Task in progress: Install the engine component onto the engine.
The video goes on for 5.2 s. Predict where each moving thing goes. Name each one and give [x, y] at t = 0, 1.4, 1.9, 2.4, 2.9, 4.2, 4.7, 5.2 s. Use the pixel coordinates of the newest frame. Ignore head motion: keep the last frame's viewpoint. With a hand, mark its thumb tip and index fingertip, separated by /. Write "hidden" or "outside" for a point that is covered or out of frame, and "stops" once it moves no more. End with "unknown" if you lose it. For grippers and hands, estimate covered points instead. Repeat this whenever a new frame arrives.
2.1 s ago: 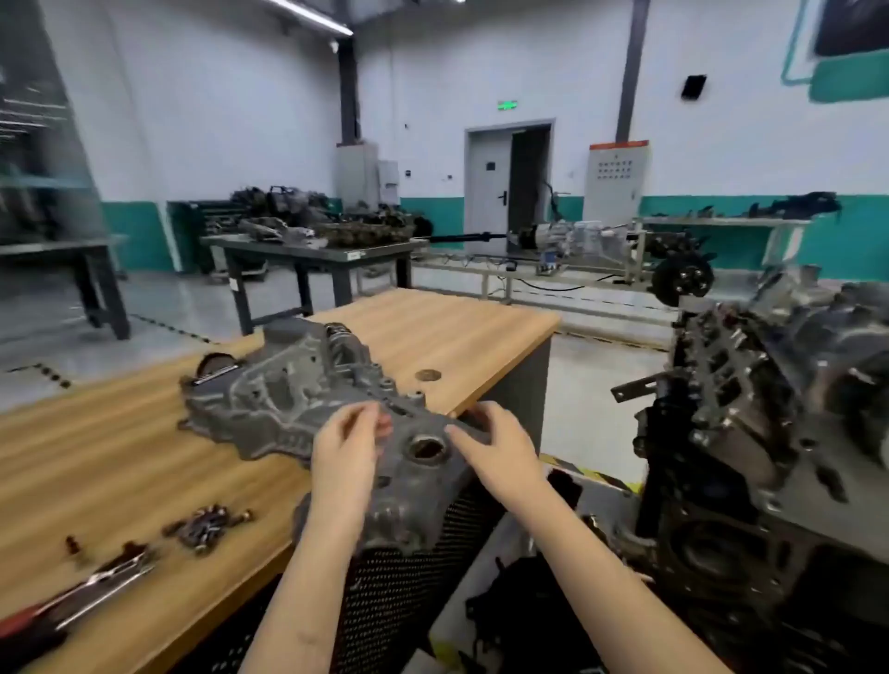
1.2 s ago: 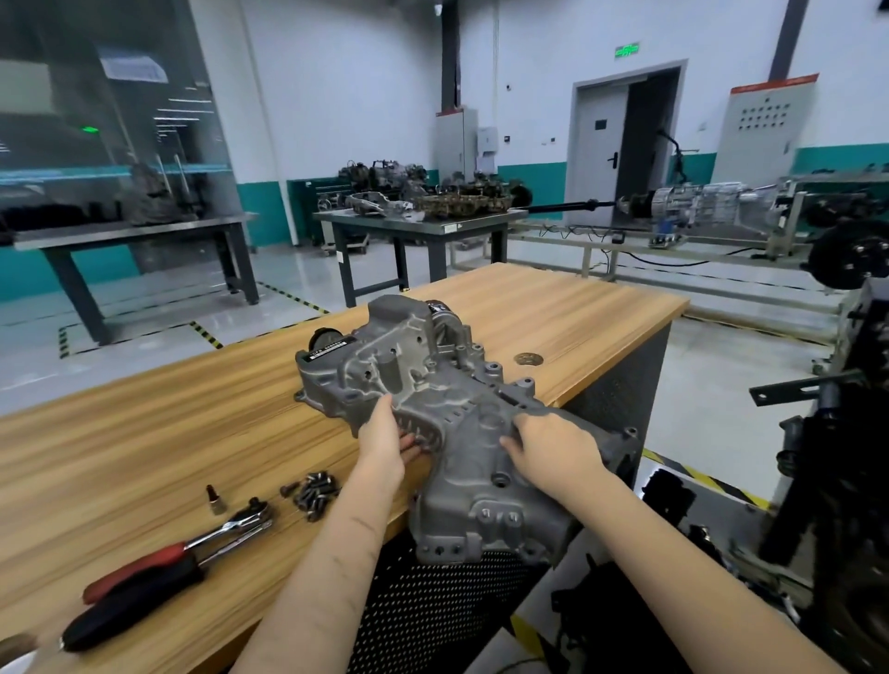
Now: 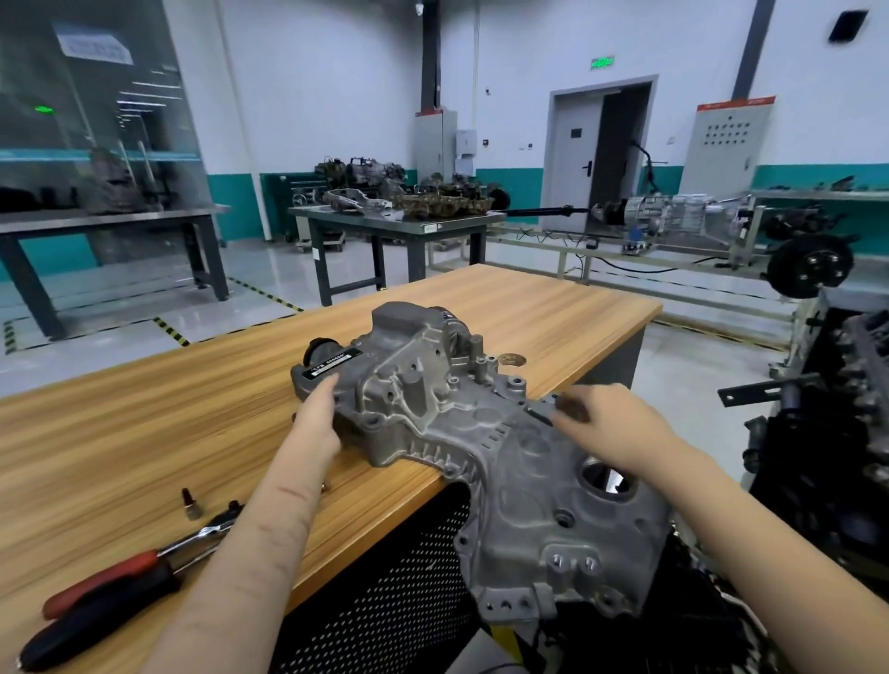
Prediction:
gray metal engine timing cover: [479, 445] [488, 455] [499, 459] [491, 445] [489, 419] hidden outside outside
left hand: [344, 372]/[352, 383] [394, 371]/[388, 378] [410, 374]/[407, 387] [408, 354]/[404, 375] [411, 331]/[409, 356] outside outside outside
right hand: [545, 406]/[555, 407] [513, 348]/[515, 350] [546, 335]/[560, 355] [517, 342]/[519, 360] [526, 334]/[520, 350] unknown

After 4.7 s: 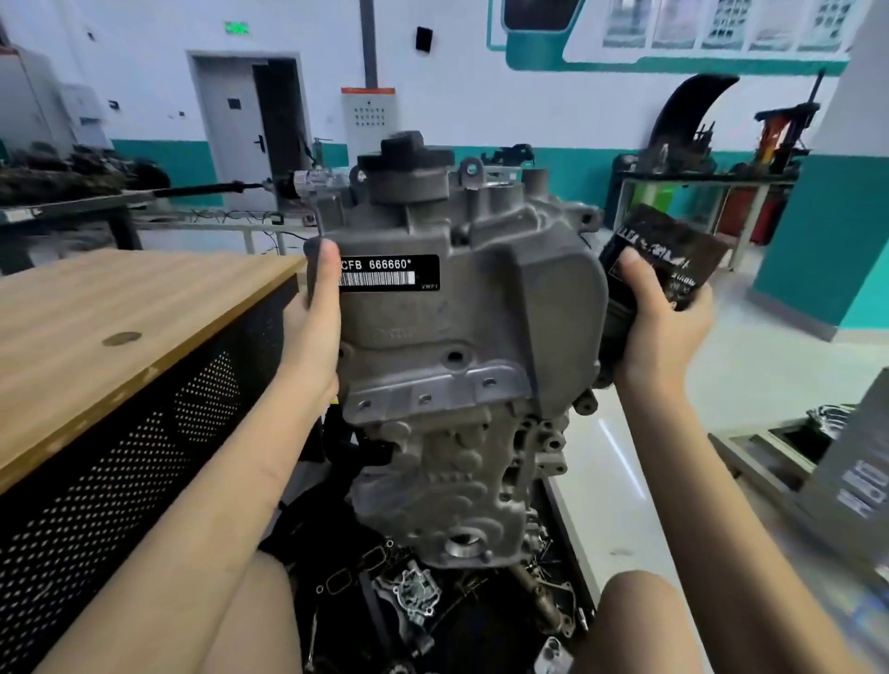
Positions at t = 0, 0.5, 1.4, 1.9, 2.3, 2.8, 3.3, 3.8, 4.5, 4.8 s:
gray metal engine timing cover: [458, 361] [467, 370] [490, 367] [483, 358] [490, 353] stops
left hand: [334, 232]/[335, 257] [366, 278]/[374, 279] [435, 280]/[386, 255] [441, 254]/[387, 241] [434, 252]/[428, 252] [434, 249]/[428, 250] [451, 252]/[428, 245] [466, 254]/[417, 235] [450, 247]/[368, 212] [448, 253]/[373, 221]
right hand: [623, 253]/[646, 258] [635, 288]/[647, 284] [657, 298]/[660, 299] [646, 287]/[649, 292] [652, 287]/[654, 299] [653, 289]/[656, 297] [655, 284]/[652, 294] [661, 289]/[663, 299] [661, 286]/[662, 293] [662, 287]/[658, 293]

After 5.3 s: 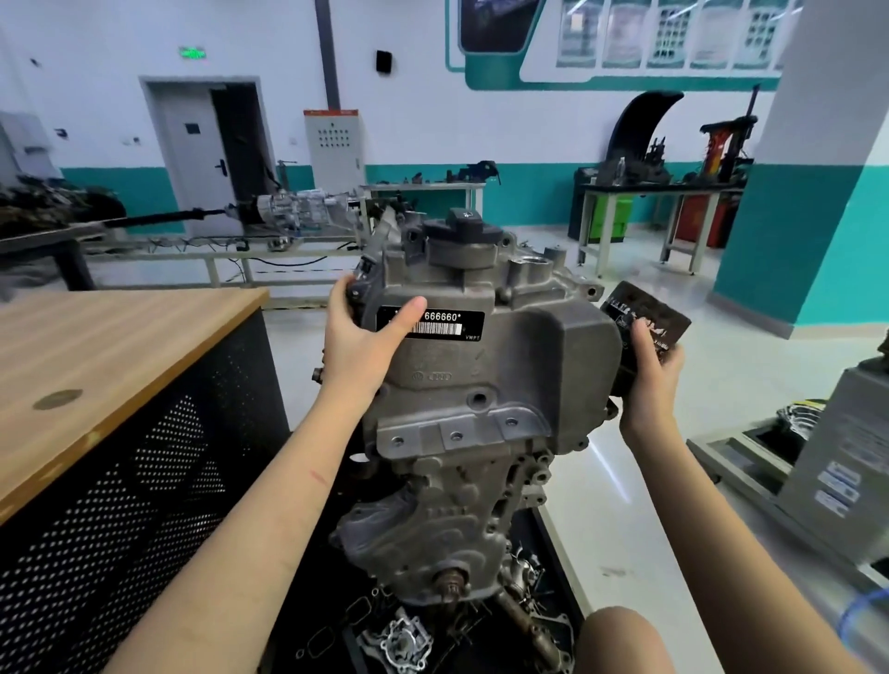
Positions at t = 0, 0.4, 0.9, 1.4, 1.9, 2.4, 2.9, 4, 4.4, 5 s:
left hand: [421, 298]/[361, 268] [421, 301]/[355, 266] [424, 296]/[357, 259] [434, 294]/[375, 268] [429, 294]/[378, 272] [425, 290]/[361, 255] [429, 292]/[379, 266] [425, 307]/[349, 257] [425, 312]/[351, 268] [424, 312]/[362, 273]
right hand: [634, 320]/[643, 326] [634, 313]/[683, 301] [620, 309]/[666, 313] [622, 311]/[680, 306] [622, 310]/[682, 305] [580, 329]/[621, 280] [549, 333]/[577, 307] [544, 349]/[600, 306] [545, 353]/[601, 306] [552, 354]/[603, 312]

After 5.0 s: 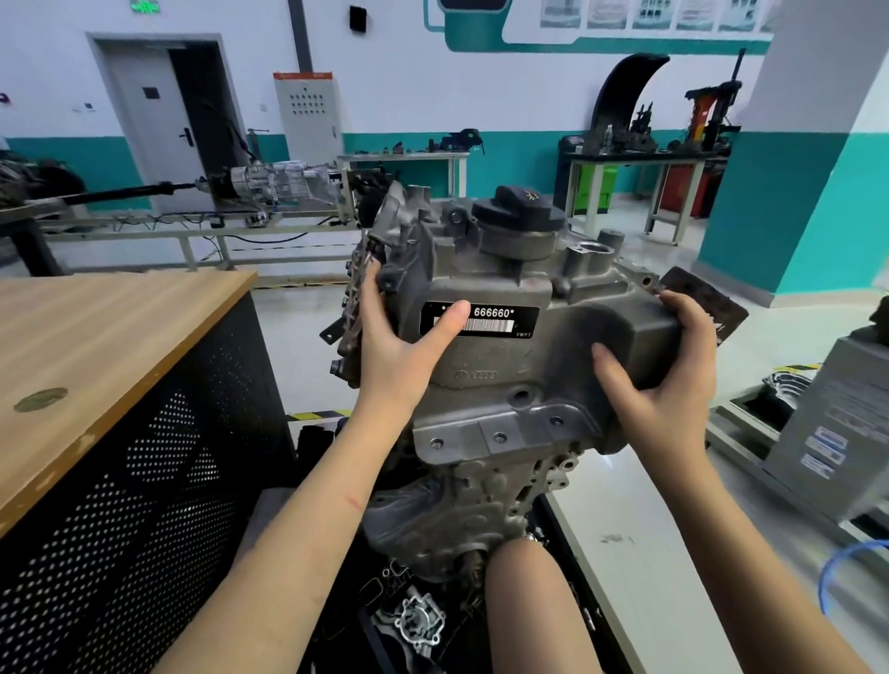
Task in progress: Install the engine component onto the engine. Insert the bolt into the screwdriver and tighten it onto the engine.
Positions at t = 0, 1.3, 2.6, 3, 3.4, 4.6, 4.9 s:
left hand: [466, 303]/[385, 257] outside outside outside outside outside outside
right hand: [603, 344]/[652, 297] outside unknown

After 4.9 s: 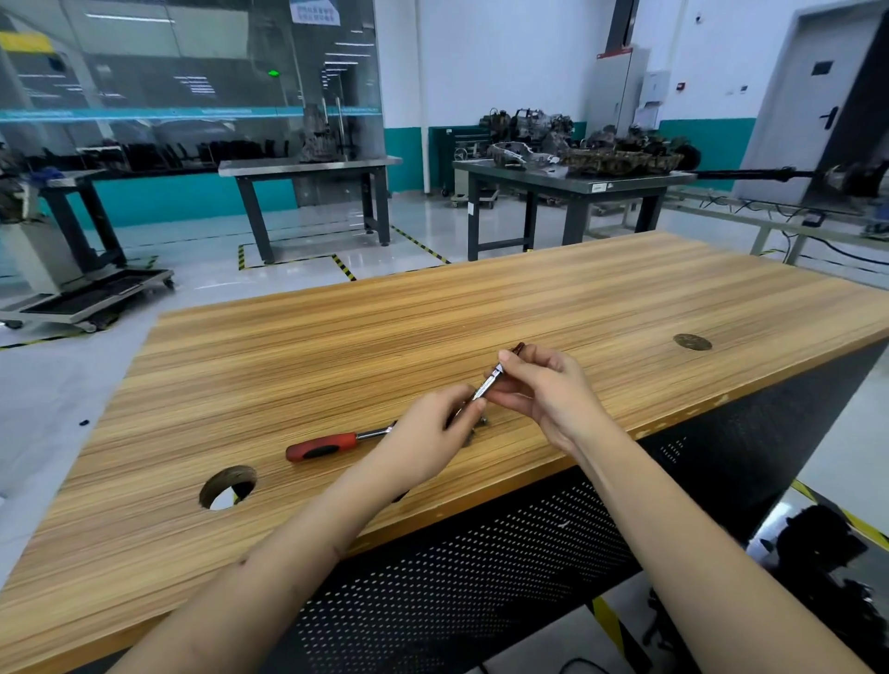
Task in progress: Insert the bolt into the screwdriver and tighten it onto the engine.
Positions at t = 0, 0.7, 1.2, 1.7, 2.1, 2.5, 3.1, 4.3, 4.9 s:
black-handled screwdriver: [442, 434] [452, 418] [457, 432] [462, 419] [504, 400] [548, 395] [549, 394] [545, 402] [535, 418]
small metal socket bit: [508, 359] [530, 352] [534, 335] [511, 340] [494, 335] [494, 350] [447, 331] [456, 337] [457, 332]
left hand: [485, 401]/[481, 422] [498, 385]/[485, 392] [489, 372]/[490, 391] [505, 350]/[502, 377] [493, 335]/[515, 361] [495, 334]/[510, 363] [454, 327]/[469, 331] [462, 326]/[477, 333] [462, 321]/[475, 329]
right hand: [493, 354]/[508, 367] [514, 340]/[531, 355] [527, 321]/[531, 334] [493, 329]/[490, 347] [514, 335]/[500, 351] [493, 326]/[495, 351] [522, 332]/[505, 346] [486, 355]/[477, 363] [472, 396]/[472, 391]

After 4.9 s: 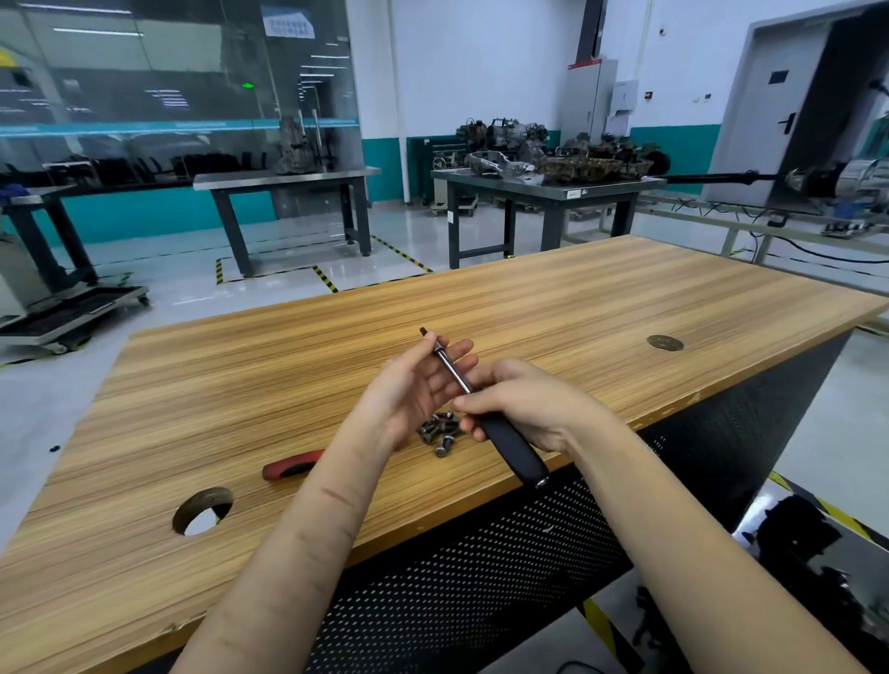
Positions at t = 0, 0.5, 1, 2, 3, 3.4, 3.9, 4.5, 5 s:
black-handled screwdriver: [497, 428] [522, 409] [521, 422] [500, 425] [517, 422] [537, 432] [597, 380] [596, 386] [578, 414]
small metal socket bit: [432, 342] [467, 318] [470, 337] [429, 356] [458, 366] [487, 378] [603, 315] [597, 316] [519, 340]
small metal bolt: hidden hidden [423, 430] [411, 336] [502, 339] [502, 339] [519, 333] [534, 328] [519, 312]
left hand: [437, 331]/[450, 338] [442, 424]/[433, 434] [436, 437]/[426, 440] [413, 332]/[431, 331] [391, 370]/[407, 374] [433, 369]/[433, 366] [535, 309]/[532, 296] [521, 331]/[526, 322] [507, 317]/[522, 315]
right hand: [449, 405]/[448, 401] [482, 385]/[479, 354] [483, 404]/[482, 372] [457, 414]/[452, 373] [486, 412]/[496, 400] [507, 426]/[517, 413] [583, 352]/[585, 359] [577, 356]/[581, 363] [538, 369]/[554, 397]

